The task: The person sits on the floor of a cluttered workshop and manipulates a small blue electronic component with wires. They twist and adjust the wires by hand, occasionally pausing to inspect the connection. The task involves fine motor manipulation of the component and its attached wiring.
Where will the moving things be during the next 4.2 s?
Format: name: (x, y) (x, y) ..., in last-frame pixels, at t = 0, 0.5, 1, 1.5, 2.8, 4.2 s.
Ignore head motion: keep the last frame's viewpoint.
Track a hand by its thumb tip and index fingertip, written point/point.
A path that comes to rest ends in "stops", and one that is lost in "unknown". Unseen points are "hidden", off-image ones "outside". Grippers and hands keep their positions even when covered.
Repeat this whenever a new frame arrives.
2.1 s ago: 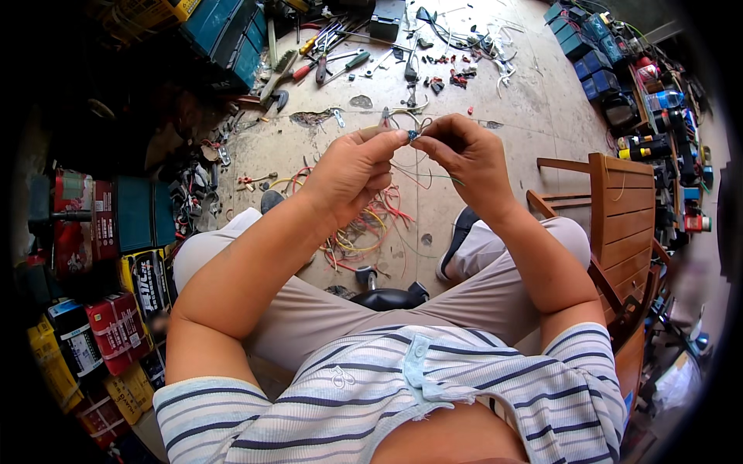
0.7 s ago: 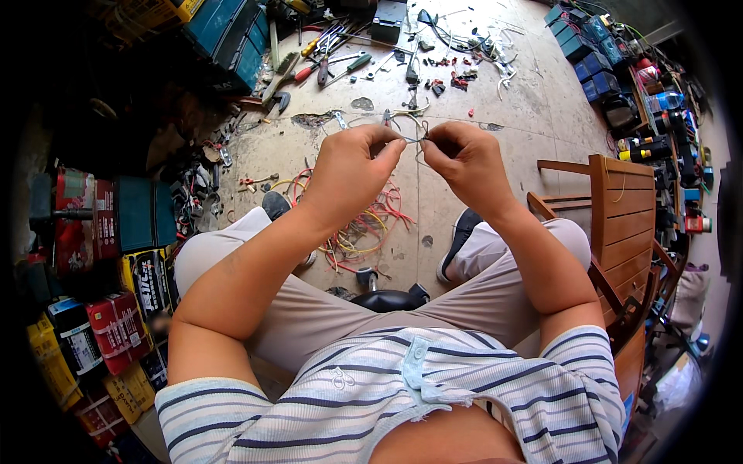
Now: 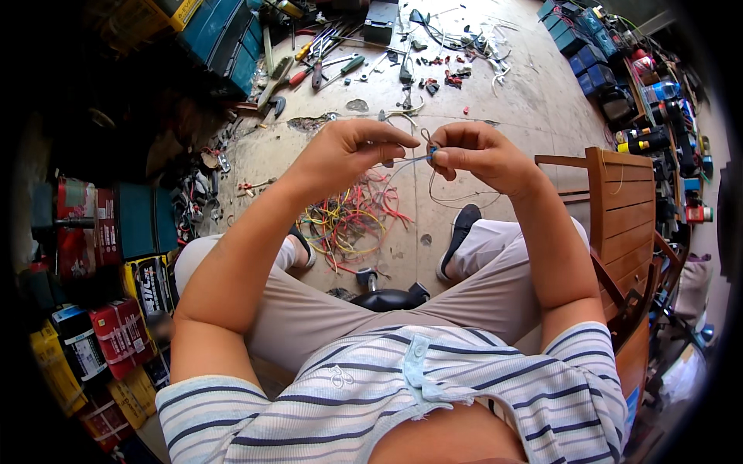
small blue electronic component with wires: (432, 154) (425, 116) (408, 139) (413, 130) (409, 135) (409, 144)
left hand: (398, 153)/(412, 142) (408, 144)/(415, 109) (371, 100)/(398, 139) (408, 146)/(407, 136) (396, 130)/(391, 141) (399, 143)/(399, 148)
right hand: (438, 158)/(434, 164) (437, 118)/(426, 125) (417, 139)/(413, 146) (421, 128)/(416, 135) (420, 134)/(414, 132) (438, 135)/(421, 143)

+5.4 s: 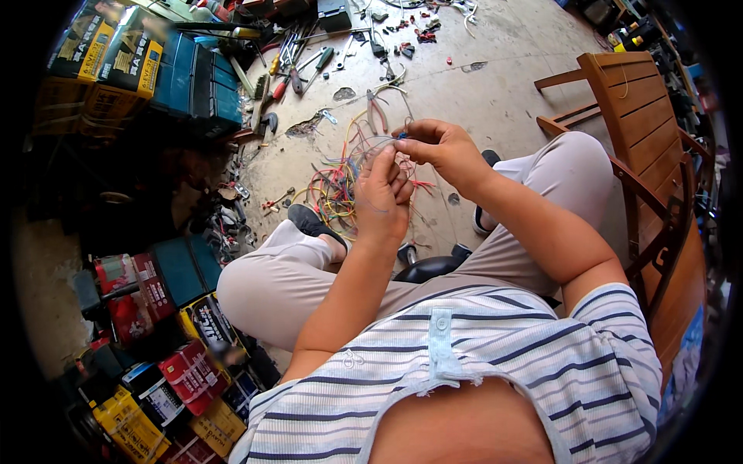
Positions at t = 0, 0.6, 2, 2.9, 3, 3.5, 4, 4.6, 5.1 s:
small blue electronic component with wires: (401, 138) (400, 138) (398, 140) (396, 143) (393, 144) (389, 142) (392, 145) (385, 146) (381, 149)
left hand: (387, 148)/(392, 153) (396, 152)/(398, 155) (358, 142)/(375, 150) (390, 157)/(390, 144) (385, 155)/(385, 143) (378, 149)/(379, 137) (382, 150)/(385, 142) (377, 149)/(386, 145) (374, 149)/(383, 148)
right hand: (403, 143)/(397, 137) (400, 143)/(399, 143) (398, 144)/(402, 149) (400, 150)/(398, 152) (398, 151)/(396, 151) (396, 150)/(391, 146) (400, 152)/(395, 148) (399, 149)/(396, 143) (397, 154)/(383, 143)

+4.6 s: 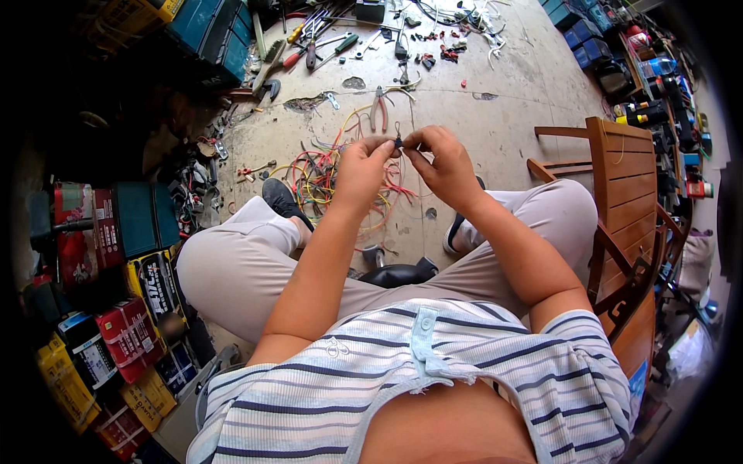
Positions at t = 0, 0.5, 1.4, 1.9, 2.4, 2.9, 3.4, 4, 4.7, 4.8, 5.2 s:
left hand: (390, 143)/(397, 142) (388, 142)/(396, 144) (397, 141)/(400, 142) (398, 142)/(404, 141) (402, 146)/(407, 143) (391, 143)/(393, 144) (390, 146)/(393, 146) (376, 134)/(394, 138) (398, 143)/(401, 140) (400, 145)/(400, 141) (401, 149)/(400, 142)
right hand: (412, 150)/(411, 143) (410, 154)/(401, 139) (416, 136)/(415, 136) (420, 129)/(417, 135) (419, 132)/(415, 137) (409, 131)/(404, 136) (406, 138)/(404, 142) (411, 129)/(409, 132) (414, 124)/(413, 127) (412, 126)/(410, 129) (410, 131)/(407, 143)

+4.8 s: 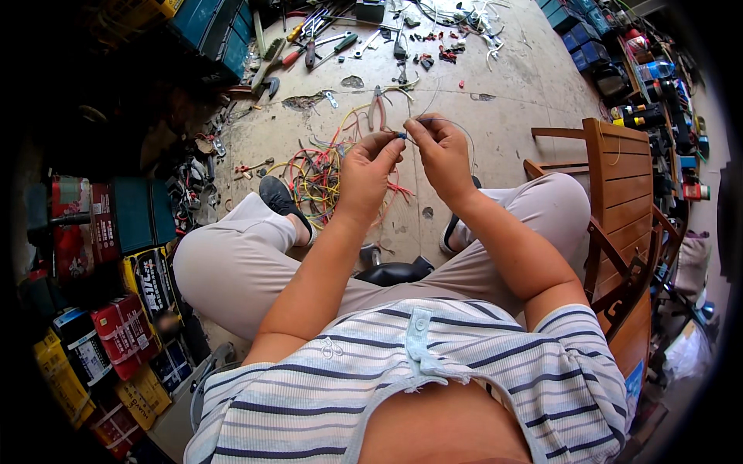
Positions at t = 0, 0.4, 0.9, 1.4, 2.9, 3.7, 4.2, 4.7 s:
right hand: (411, 123)/(409, 127) (409, 129)/(405, 141) (408, 142)/(411, 152) (407, 140)/(404, 142) (412, 143)/(407, 146) (414, 136)/(413, 144) (410, 137)/(406, 140) (413, 134)/(409, 140)

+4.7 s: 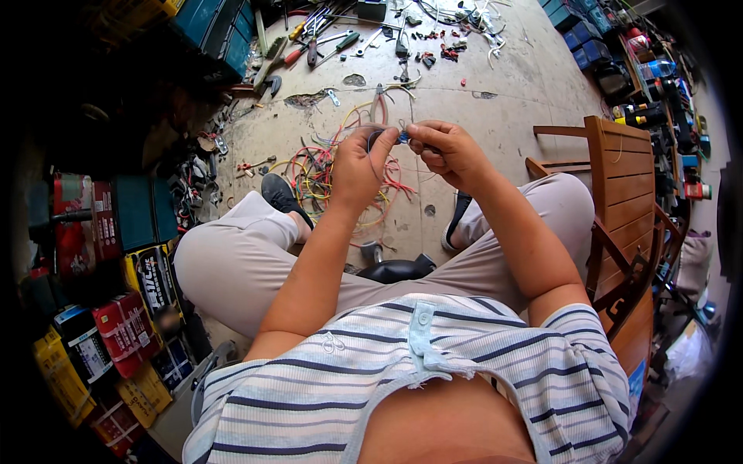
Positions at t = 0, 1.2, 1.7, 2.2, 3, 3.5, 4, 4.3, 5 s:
small blue electronic component with wires: (403, 137) (397, 146) (403, 148) (432, 130) (414, 145) (415, 149) (387, 128) (394, 134) (399, 139)
left hand: (393, 131)/(394, 139) (390, 131)/(391, 143) (399, 149)/(405, 159) (378, 138)/(380, 137) (405, 154)/(408, 147) (407, 155)/(410, 158) (383, 134)/(384, 135) (390, 138)/(391, 139) (395, 145)/(398, 148)
right hand: (414, 131)/(410, 136) (407, 152)/(406, 149) (413, 149)/(413, 141) (431, 132)/(437, 130) (420, 143)/(419, 140) (418, 151)/(420, 148) (406, 153)/(406, 147) (401, 151)/(403, 152) (408, 145)/(410, 145)

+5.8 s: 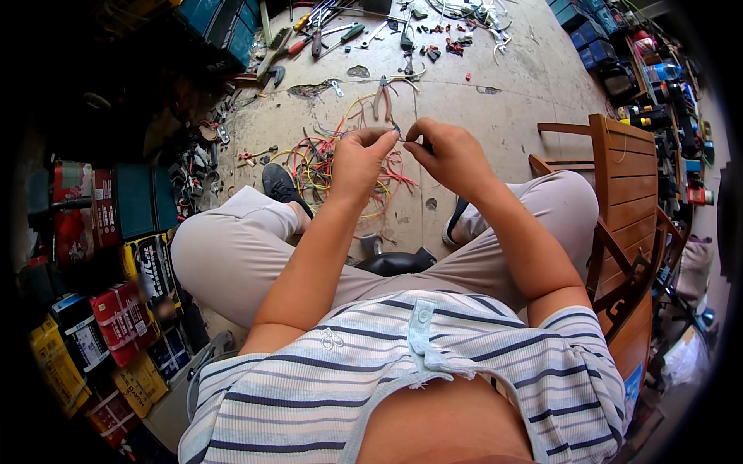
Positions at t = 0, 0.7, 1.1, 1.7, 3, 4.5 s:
right hand: (411, 146)/(417, 139) (420, 134)/(418, 127) (418, 134)/(417, 129) (423, 130)/(427, 128) (415, 137)/(415, 122) (411, 135)/(406, 128)

